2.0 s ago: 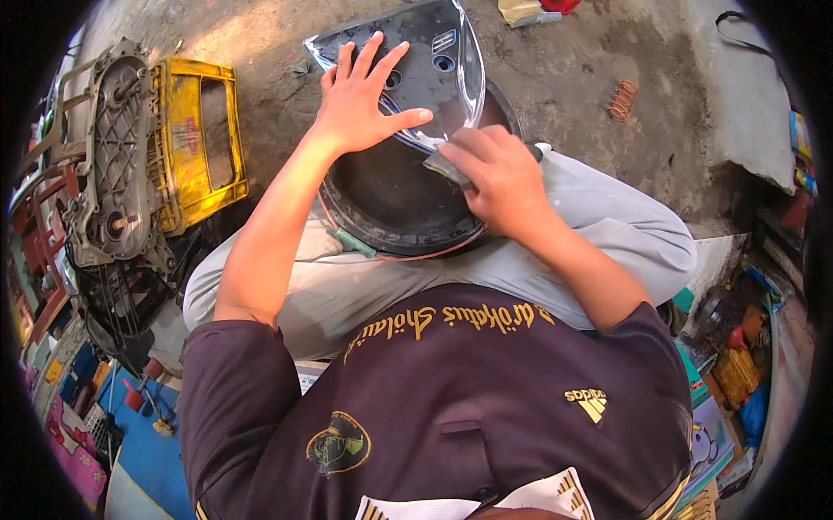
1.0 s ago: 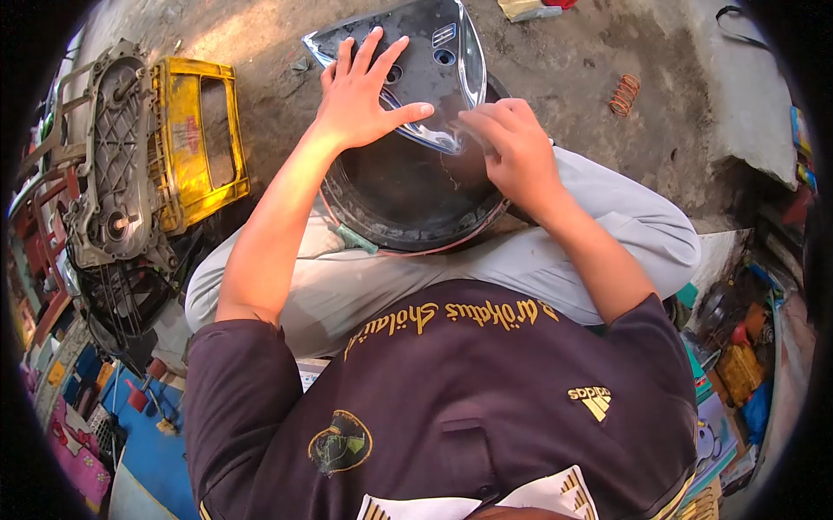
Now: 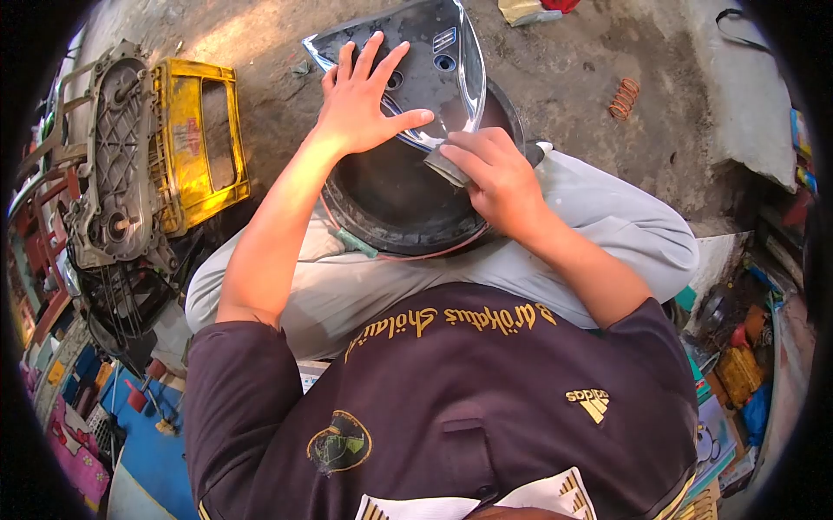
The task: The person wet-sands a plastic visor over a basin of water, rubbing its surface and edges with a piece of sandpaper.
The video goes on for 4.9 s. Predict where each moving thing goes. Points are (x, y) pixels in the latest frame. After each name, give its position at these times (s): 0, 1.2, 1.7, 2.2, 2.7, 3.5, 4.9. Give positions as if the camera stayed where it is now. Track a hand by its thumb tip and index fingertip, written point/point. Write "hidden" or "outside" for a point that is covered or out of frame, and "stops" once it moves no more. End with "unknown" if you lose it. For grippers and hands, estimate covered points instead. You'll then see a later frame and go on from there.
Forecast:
dark plastic visor with chrome trim: hidden hidden (410, 68) (405, 62) (400, 42) (435, 33) hidden
piece of gray sandpaper: (449, 165) (455, 159) (455, 161) (471, 141) (477, 125) (478, 114) (473, 114)
right hand: (475, 169)/(451, 145) (478, 166)/(456, 147) (480, 164)/(456, 146) (490, 150)/(463, 128) (491, 133)/(475, 110) (493, 122)/(479, 97) (494, 124)/(476, 105)

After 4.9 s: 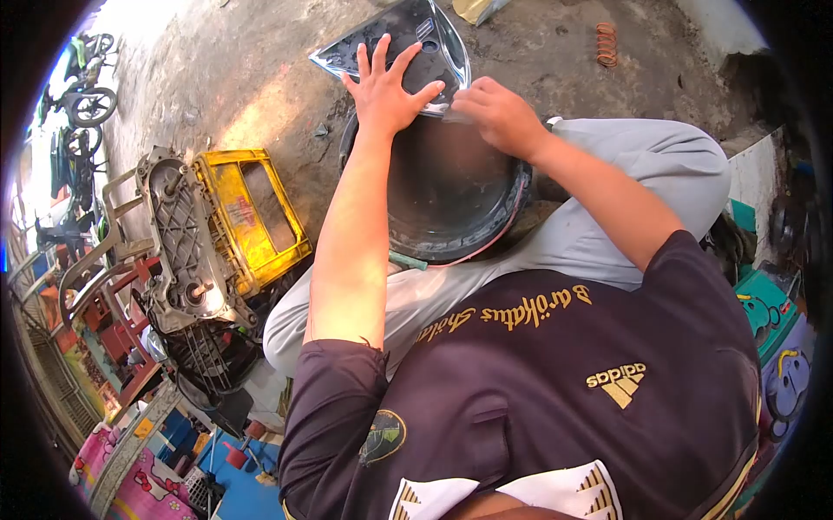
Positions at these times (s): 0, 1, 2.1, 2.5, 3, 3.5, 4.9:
piece of gray sandpaper: (457, 114) (456, 119) (467, 101) (462, 104) (469, 94) (472, 95) (454, 118)
right hand: (480, 115)/(454, 106) (480, 116)/(456, 104) (480, 103)/(462, 91) (479, 104)/(461, 95) (483, 97)/(466, 86) (480, 105)/(461, 94) (473, 118)/(454, 112)

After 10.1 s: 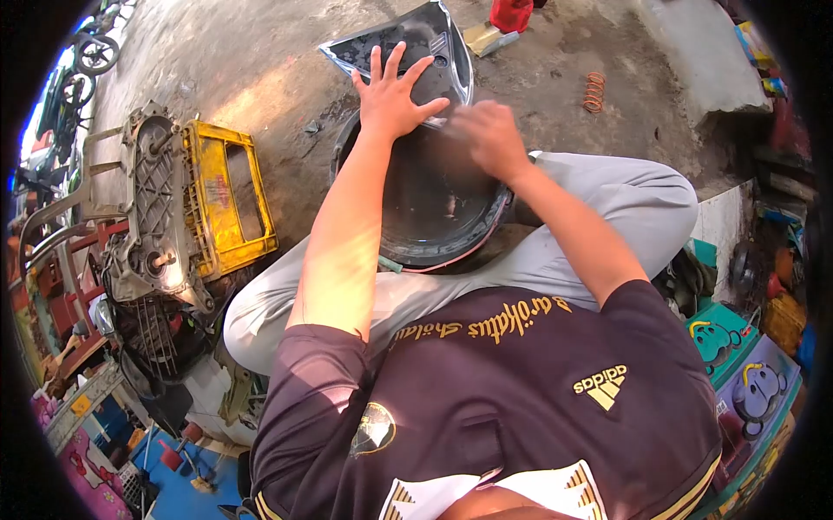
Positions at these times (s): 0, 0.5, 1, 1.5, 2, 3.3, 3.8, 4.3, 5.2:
piece of gray sandpaper: (454, 129) (455, 127) (492, 112) (474, 111) (461, 120) (466, 112) (461, 120) (463, 117) (464, 109)
right hand: (473, 131)/(458, 116) (470, 134)/(457, 120) (483, 108)/(495, 87) (469, 113)/(473, 98) (461, 138)/(462, 105) (469, 122)/(466, 102) (464, 129)/(456, 116) (464, 126)/(459, 115) (468, 107)/(464, 101)

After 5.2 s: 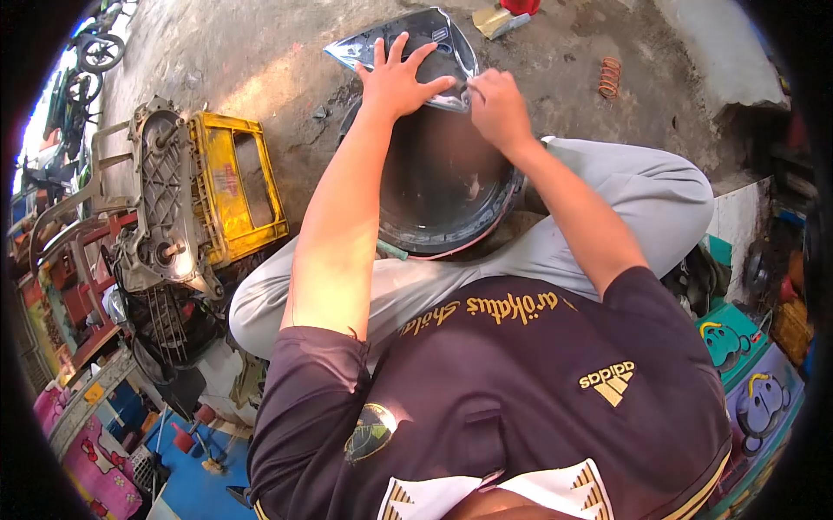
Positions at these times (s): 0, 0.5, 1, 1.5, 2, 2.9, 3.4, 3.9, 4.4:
piece of gray sandpaper: (470, 94) (467, 101) (465, 108) (465, 96) (464, 97) (463, 102) (458, 112) (455, 116) (459, 110)
right hand: (474, 91)/(470, 85) (470, 110)/(464, 101) (467, 118)/(464, 110) (465, 108)/(465, 106) (466, 103)/(462, 97) (461, 106)/(462, 105) (462, 124)/(458, 110) (471, 134)/(460, 108) (472, 129)/(465, 103)

